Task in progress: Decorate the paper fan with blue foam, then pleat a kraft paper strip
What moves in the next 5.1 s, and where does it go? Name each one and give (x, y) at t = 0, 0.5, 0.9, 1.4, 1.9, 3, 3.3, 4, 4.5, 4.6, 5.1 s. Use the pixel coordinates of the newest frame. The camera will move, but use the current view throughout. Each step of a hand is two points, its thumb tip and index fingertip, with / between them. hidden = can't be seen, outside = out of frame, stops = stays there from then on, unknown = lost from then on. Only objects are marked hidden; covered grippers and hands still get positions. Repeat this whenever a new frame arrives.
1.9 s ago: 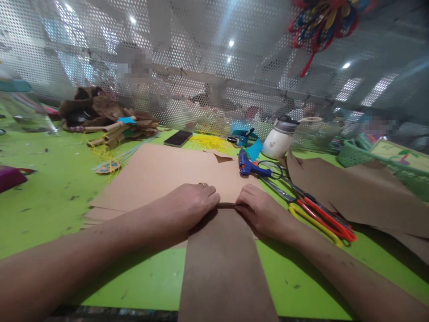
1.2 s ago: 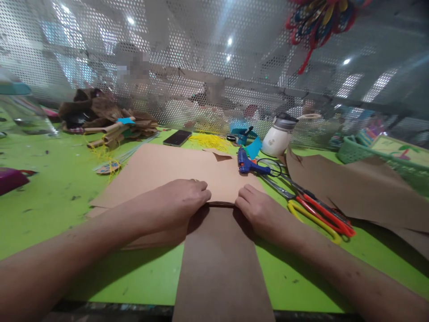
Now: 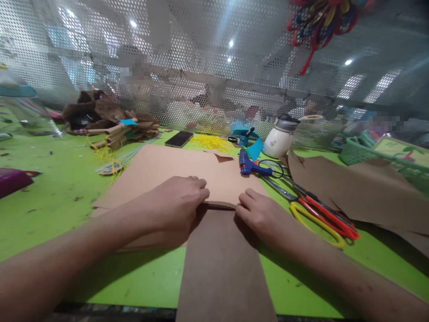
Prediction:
pleated brown kraft paper strip: (224, 265) (225, 267) (228, 263) (226, 258) (228, 253) (246, 255) (245, 255) (239, 257) (245, 253) (242, 253) (230, 257)
left hand: (199, 207)/(199, 209) (228, 196)/(214, 205) (238, 201)/(213, 208) (234, 206)/(221, 217) (231, 209)/(227, 221) (231, 204)/(222, 221) (231, 206)/(225, 221) (224, 203)/(224, 211) (225, 198)/(217, 218) (226, 197)/(213, 215) (223, 204)/(210, 216)
right hand: (241, 213)/(243, 220) (238, 214)/(240, 219) (242, 207)/(235, 206) (237, 202)/(235, 207) (238, 203)/(241, 208) (247, 193)/(251, 197) (248, 191)/(248, 197) (244, 195)/(249, 200) (249, 191)/(252, 196) (248, 193)/(252, 199) (244, 203)/(250, 214)

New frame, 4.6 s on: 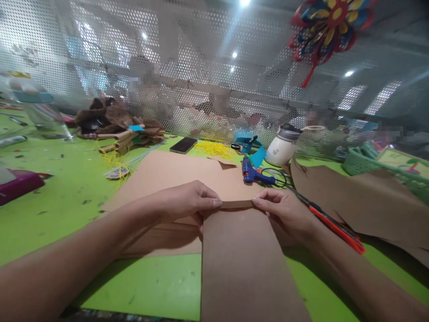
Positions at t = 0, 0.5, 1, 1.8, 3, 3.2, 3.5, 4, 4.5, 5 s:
pleated brown kraft paper strip: (247, 263) (235, 267) (244, 272) (240, 271) (259, 262) (239, 263) (240, 275) (231, 276) (235, 278) (235, 282)
left hand: (232, 205)/(218, 222) (229, 212)/(216, 224) (232, 218)/(226, 231) (229, 207)/(222, 217) (249, 235)/(255, 243) (246, 220)/(246, 237) (234, 198)/(228, 208) (221, 213)/(219, 219) (226, 217)/(222, 221) (221, 222)/(218, 229)
right hand: (253, 201)/(257, 208) (249, 212)/(254, 224) (241, 219)/(240, 229) (252, 209)/(258, 218) (264, 238)/(259, 227) (262, 214)/(259, 211) (239, 217)/(236, 222) (236, 218)/(230, 217) (233, 219)/(232, 221) (240, 217)/(243, 224)

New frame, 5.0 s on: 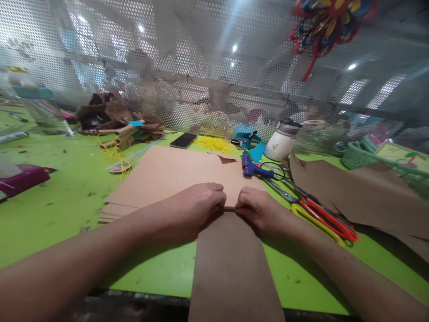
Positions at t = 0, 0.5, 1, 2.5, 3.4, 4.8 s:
pleated brown kraft paper strip: (233, 267) (234, 265) (237, 261) (231, 254) (233, 251) (235, 246)
left hand: (220, 212)/(218, 219) (217, 211)/(213, 217) (214, 218)/(215, 219) (235, 207)/(228, 217) (234, 203)/(225, 214) (225, 197)/(211, 210)
right hand: (238, 209)/(241, 215) (248, 213)/(251, 219) (249, 216)/(251, 224) (252, 208)/(239, 196) (243, 199)/(243, 208) (251, 201)/(245, 211)

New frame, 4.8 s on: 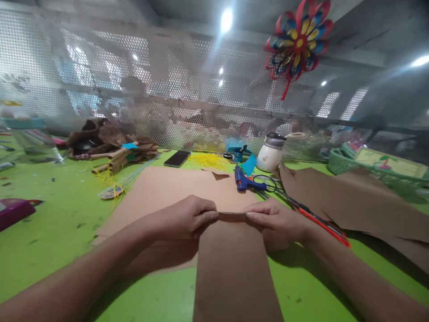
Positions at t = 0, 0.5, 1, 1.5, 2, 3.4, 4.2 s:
pleated brown kraft paper strip: (235, 268) (226, 252) (233, 259) (261, 261) (227, 261) (231, 282) (234, 284)
left hand: (221, 216)/(209, 231) (213, 212)/(202, 225) (215, 211)/(205, 223) (232, 223)/(232, 232) (222, 203)/(224, 209) (211, 228)/(213, 234) (219, 233)/(212, 236)
right hand: (247, 218)/(242, 229) (240, 210)/(243, 223) (245, 209)/(239, 220) (252, 232)/(238, 220) (241, 218)/(231, 227) (237, 225)/(237, 233) (230, 232)/(231, 236)

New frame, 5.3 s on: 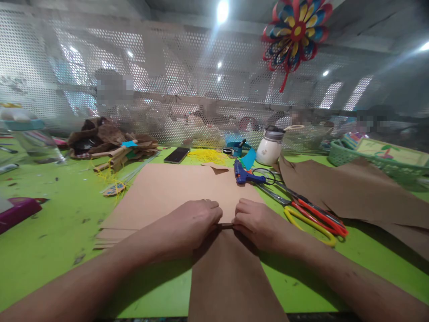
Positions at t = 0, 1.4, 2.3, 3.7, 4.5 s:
left hand: (215, 225)/(212, 230) (210, 230)/(209, 233) (207, 230)/(207, 232) (201, 230)/(204, 232) (226, 214)/(215, 235)
right hand: (236, 223)/(240, 233) (243, 223)/(245, 228) (241, 224)/(242, 232) (250, 228)/(246, 234) (239, 218)/(240, 230)

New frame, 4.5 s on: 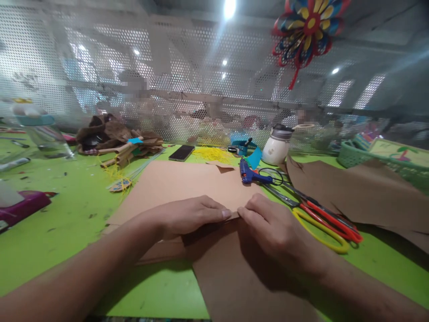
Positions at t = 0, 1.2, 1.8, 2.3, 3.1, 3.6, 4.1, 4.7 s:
pleated brown kraft paper strip: (241, 271) (233, 268) (234, 271) (229, 270) (231, 269) (256, 265) (223, 266) (223, 272)
left hand: (234, 215)/(222, 236) (235, 225)/(220, 238) (235, 222)/(220, 235) (231, 220)/(223, 229) (218, 219)/(215, 226) (236, 214)/(226, 219) unknown
right hand: (247, 219)/(247, 231) (242, 221)/(247, 229) (243, 224)/(250, 234) (240, 224)/(249, 235) (244, 219)/(252, 229) (259, 224)/(241, 198) (255, 220)/(253, 227) (237, 223)/(237, 225)

